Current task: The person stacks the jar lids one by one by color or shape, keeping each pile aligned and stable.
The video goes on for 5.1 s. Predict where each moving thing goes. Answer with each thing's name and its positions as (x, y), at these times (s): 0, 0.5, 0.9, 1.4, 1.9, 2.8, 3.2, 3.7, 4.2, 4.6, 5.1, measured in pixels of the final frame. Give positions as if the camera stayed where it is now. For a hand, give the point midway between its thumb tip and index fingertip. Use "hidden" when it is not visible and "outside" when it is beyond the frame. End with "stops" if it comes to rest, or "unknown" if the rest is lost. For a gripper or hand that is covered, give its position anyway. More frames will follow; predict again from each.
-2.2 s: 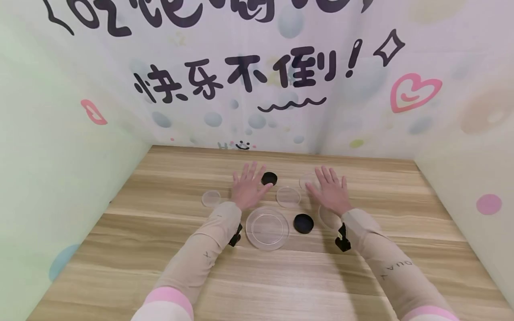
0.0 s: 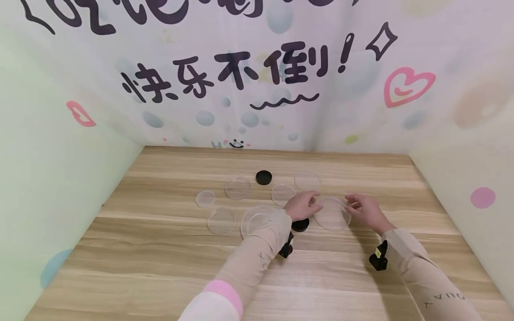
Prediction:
large clear plastic lid: (333, 212) (332, 212) (332, 212) (332, 214) (332, 214) (333, 207) (328, 202) (310, 199) (291, 201) (279, 205) (269, 215)
left hand: (320, 199) (319, 201) (318, 201) (318, 205) (317, 204) (317, 198) (311, 192) (294, 189) (276, 190) (262, 197) (253, 205)
right hand: (344, 202) (345, 206) (344, 208) (345, 208) (345, 208) (348, 201) (342, 196) (325, 193) (307, 192) (293, 197) (283, 205)

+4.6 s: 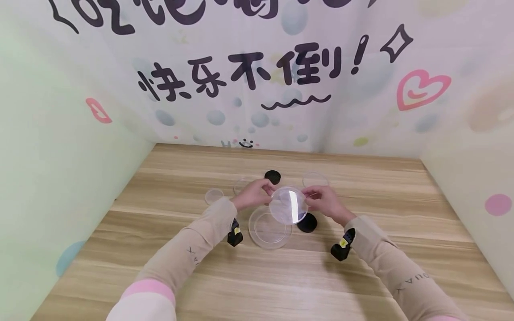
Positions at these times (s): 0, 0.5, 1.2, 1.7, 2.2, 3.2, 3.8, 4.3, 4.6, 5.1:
large clear plastic lid: (288, 205) (278, 214) (272, 222) (270, 223) stops
left hand: (272, 196) (263, 204) (258, 211) (256, 211) (256, 211) (257, 211) (256, 208) (249, 196) (242, 189) (235, 178)
right hand: (302, 198) (292, 205) (287, 211) (284, 213) (283, 213) (283, 213) (284, 211) (281, 200) (273, 191) (261, 179)

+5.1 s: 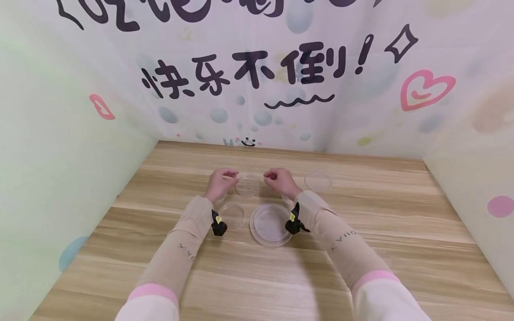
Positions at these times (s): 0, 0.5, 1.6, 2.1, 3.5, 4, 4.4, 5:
medium clear plastic lid: (248, 185) (248, 185) (248, 186) (249, 185) (270, 183) (276, 198) (274, 213) (272, 218)
left hand: (238, 176) (236, 177) (238, 183) (237, 182) (259, 179) (265, 195) (265, 204) (264, 210)
right hand: (263, 178) (262, 179) (259, 185) (259, 181) (281, 179) (287, 194) (283, 205) (282, 211)

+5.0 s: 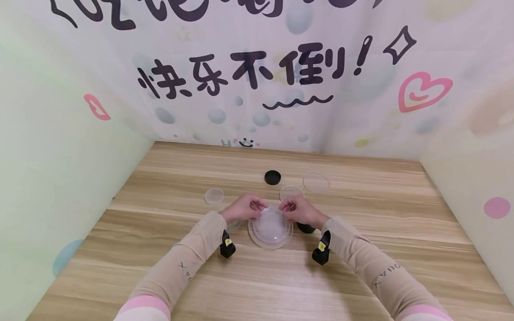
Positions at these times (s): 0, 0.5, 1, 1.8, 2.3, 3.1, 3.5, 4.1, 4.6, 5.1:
left hand: (263, 212) (263, 212) (263, 211) (262, 210) (263, 207) (279, 195) (296, 187) (303, 184) (305, 177) (306, 180)
right hand: (281, 213) (280, 213) (280, 212) (279, 211) (280, 210) (304, 201) (316, 193) (328, 186) stops

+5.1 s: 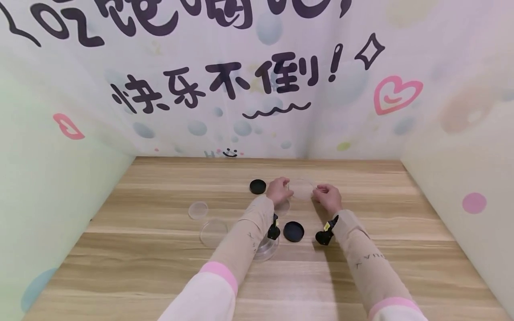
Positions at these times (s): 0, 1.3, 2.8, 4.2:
frosted clear plastic lid: (301, 190) (305, 196) (306, 200) (290, 192)
left hand: (291, 186) (294, 192) (295, 194) (276, 184)
right hand: (314, 189) (317, 194) (318, 196) (302, 187)

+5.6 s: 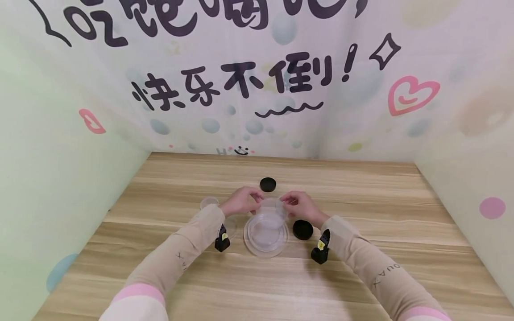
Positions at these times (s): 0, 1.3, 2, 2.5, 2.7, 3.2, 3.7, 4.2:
frosted clear plastic lid: (272, 212) (266, 228) stops
left hand: (261, 202) (255, 217) (255, 216) (252, 213) (248, 207) (232, 200) (214, 205) (208, 215)
right hand: (282, 204) (274, 217) (275, 218) (275, 215) (275, 212) (264, 201) (241, 199) (232, 202)

